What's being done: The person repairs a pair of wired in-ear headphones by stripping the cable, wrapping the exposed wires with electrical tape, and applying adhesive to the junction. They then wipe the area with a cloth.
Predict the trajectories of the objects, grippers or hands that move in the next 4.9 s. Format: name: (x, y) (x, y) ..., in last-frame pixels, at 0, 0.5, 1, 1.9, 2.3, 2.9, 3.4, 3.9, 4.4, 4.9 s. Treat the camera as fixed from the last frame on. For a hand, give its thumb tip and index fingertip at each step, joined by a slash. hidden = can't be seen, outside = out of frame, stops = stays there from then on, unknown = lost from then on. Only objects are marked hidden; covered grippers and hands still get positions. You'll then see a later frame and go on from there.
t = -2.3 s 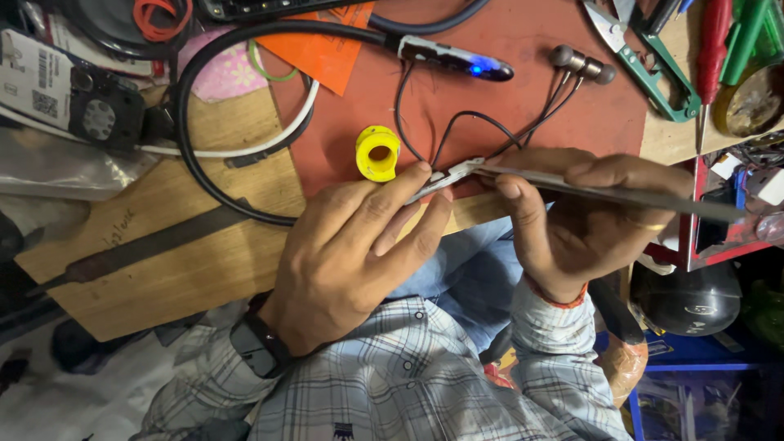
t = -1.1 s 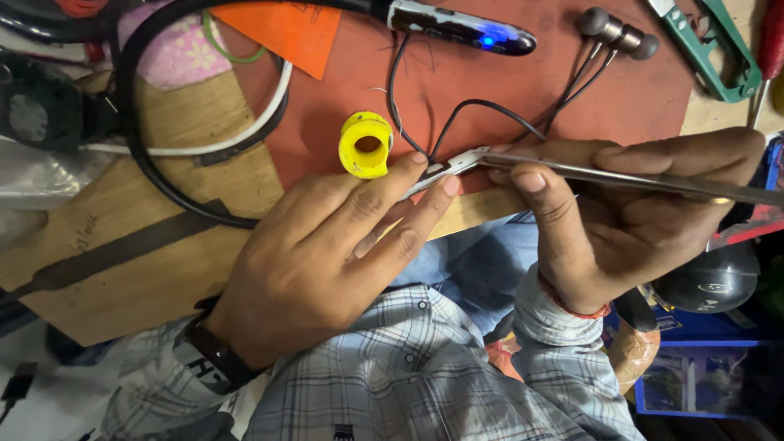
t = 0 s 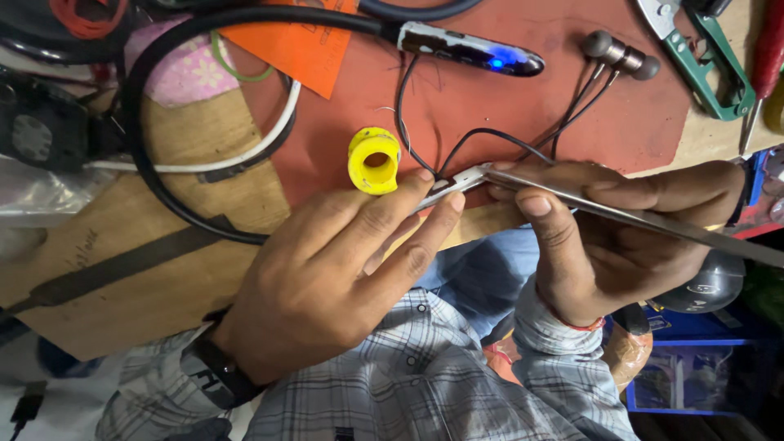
black neckband earphones: (130, 110) (130, 109) (132, 113) (125, 118) (120, 123) (120, 132) (117, 132) (130, 151) (143, 158) (126, 151)
long metal tweezers: (637, 219) (640, 204) (625, 225) (597, 229) (600, 243) (682, 99) stops
yellow solder wire spool: (374, 160) (374, 160) (375, 158) (374, 158) (372, 160) (377, 162) (390, 156) (379, 153) stops
left hand: (415, 245)/(449, 192) (411, 240)/(450, 190) (404, 239)/(414, 201) (401, 234)/(402, 207) (401, 242)/(406, 218) (431, 232)/(449, 193) (454, 226)/(455, 191) (450, 237)/(470, 208) (465, 247)/(474, 218) (451, 246)/(468, 218)
right hand: (533, 173)/(615, 177) (535, 170)/(628, 177) (521, 179)/(611, 183) (500, 196)/(580, 191) (533, 202)/(603, 189) (594, 142)/(627, 135) (472, 198)/(485, 175) (466, 216)/(488, 196) (483, 231)/(474, 199) (497, 243)/(479, 205)

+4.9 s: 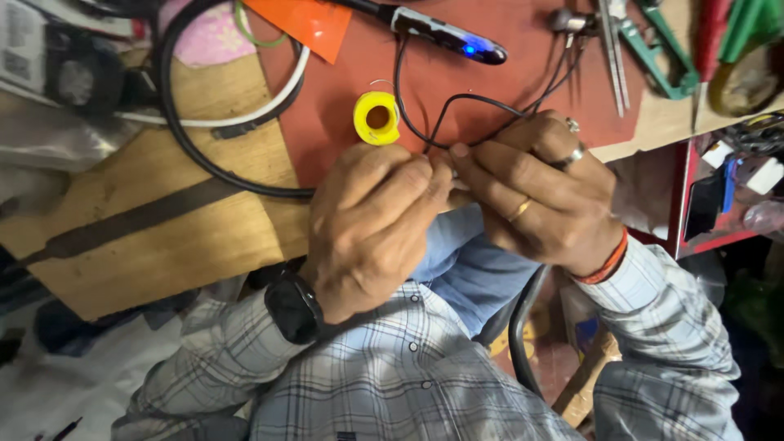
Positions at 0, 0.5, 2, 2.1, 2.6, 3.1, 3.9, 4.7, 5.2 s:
black neckband earphones: (163, 80) (169, 109) (185, 61) (185, 55) (155, 66) outside outside outside outside
left hand: (436, 189)/(450, 157) (405, 213)/(406, 186) (515, 230)/(538, 211) (516, 222)/(533, 206) (496, 194)/(510, 168) (462, 229)/(471, 191) unknown
right hand: (477, 193)/(460, 149) (463, 187)/(463, 165) (548, 231)/(499, 235) (550, 235)/(493, 243) (495, 223)/(522, 204) (622, 118)/(644, 82) (546, 87)/(551, 75) (598, 101)/(597, 106) (408, 131)/(403, 98)

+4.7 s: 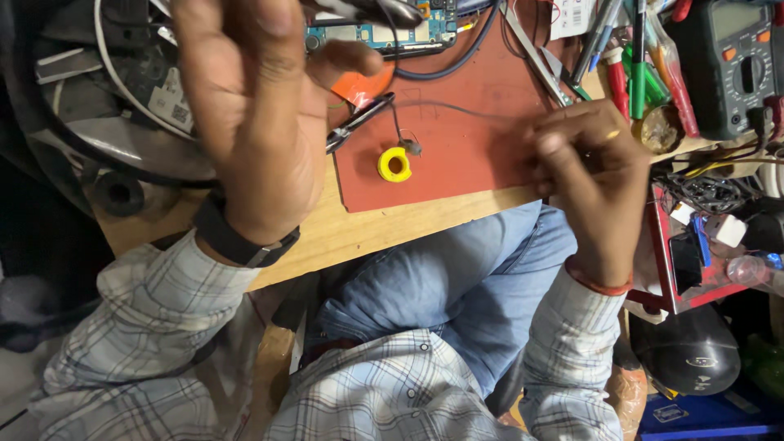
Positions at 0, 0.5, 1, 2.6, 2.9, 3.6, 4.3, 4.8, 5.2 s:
black neckband earphones: (51, 120) (46, 77) (216, 217) (283, 291) (277, 275) (243, 225) (277, 232) (277, 245) (272, 243)
left hand: (286, 21)/(272, 16) (329, 25)/outside (459, 234)/(475, 211) (458, 324)/(491, 326) (459, 315)/(498, 316) (469, 231)/(497, 204) (459, 281)/(493, 269) (468, 294)/(498, 277) (461, 289)/(496, 286)
right hand: (544, 129)/(545, 135) (423, 149)/(420, 124) (707, 273)/(749, 275) (317, 23)/outside (382, 176)/(355, 143) (440, 35)/(455, 12) (470, 67)/(515, 31) (464, 111)/(502, 98) (463, 105)/(489, 96)

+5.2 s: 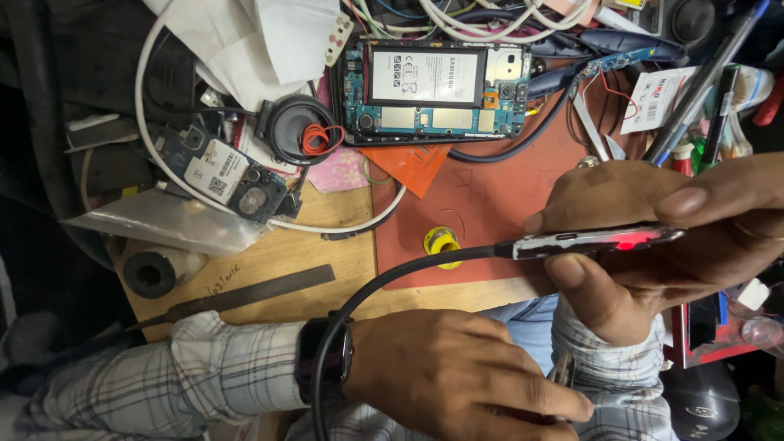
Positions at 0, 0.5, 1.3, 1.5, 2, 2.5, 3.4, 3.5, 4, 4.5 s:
left hand: (511, 424)/(550, 430) (512, 432)/(541, 432) (510, 427)/(539, 428) (512, 427)/(542, 433) (508, 433)/(540, 440) (509, 437)/(537, 438) outside/(532, 438) outside/(532, 437) outside/(530, 438) outside/(532, 434)
right hand: (544, 256)/(571, 245) (551, 248)/(573, 243) (546, 251)/(553, 252) (540, 256)/(546, 249) (546, 263)/(579, 239) (548, 248)/(563, 224) (552, 246)/(558, 224) (546, 252)/(550, 226) (545, 252)/(547, 232) (550, 240)/(565, 223)

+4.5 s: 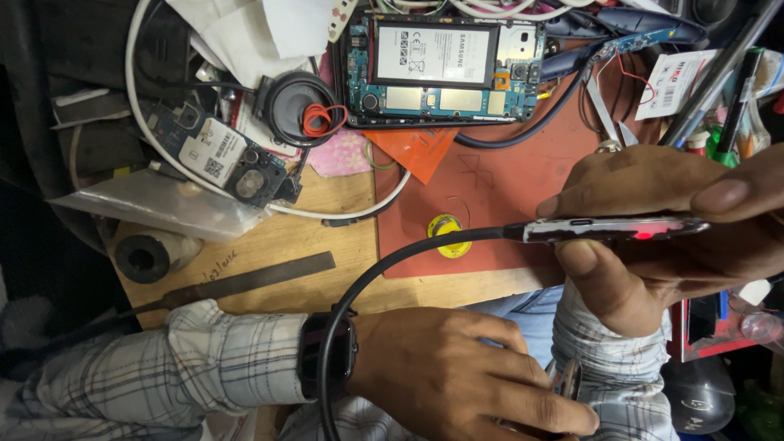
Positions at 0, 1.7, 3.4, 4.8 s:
black neckband earphones: (325, 361) (319, 362) (288, 155) (283, 159)
left hand: (520, 436)/(539, 423) (522, 428)/outside (512, 256)/(536, 240) (505, 245)/(518, 233)
right hand: (564, 225)/(582, 208) (649, 305)/(738, 296) unknown

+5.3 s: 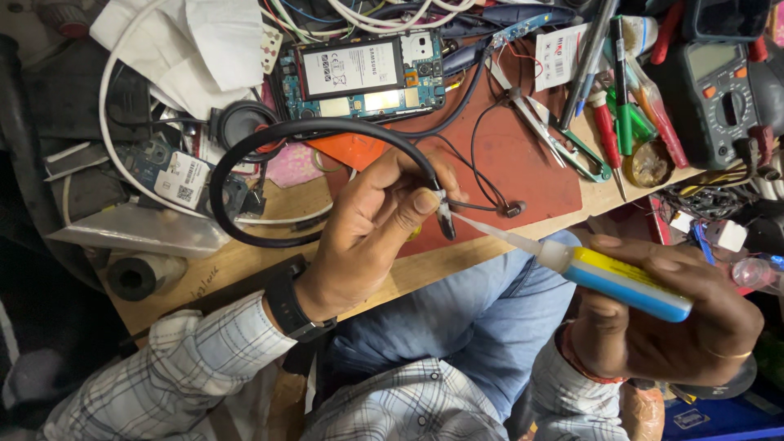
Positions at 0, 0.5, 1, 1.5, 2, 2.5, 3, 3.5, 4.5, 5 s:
black neckband earphones: (228, 159) (226, 162) (229, 159) (229, 155) (222, 136) (226, 151) (229, 154) (231, 153) (230, 136) (235, 138)
blue and yellow glue bottle: (609, 277) (603, 276) (600, 275) (620, 283) (625, 285) (623, 280) (607, 266) (605, 264) (709, 293) (710, 283)
left hand: (431, 198)/(442, 193) (428, 198)/(439, 190) (431, 195)/(442, 186) (432, 194)/(440, 190) (427, 187)/(438, 186) (431, 192)/(441, 191) (433, 195)/(444, 191) (432, 197)/(445, 190) (437, 193)/(451, 178) (440, 197)/(456, 184)
right hand: (604, 282)/(680, 267) (604, 280)/(677, 268) (598, 280)/(666, 270) (620, 287)/(696, 277) (631, 295)/(701, 284) (628, 289)/(699, 276) (602, 267)/(674, 257) (600, 270)/(670, 260) (715, 329)/outside (716, 305)/outside

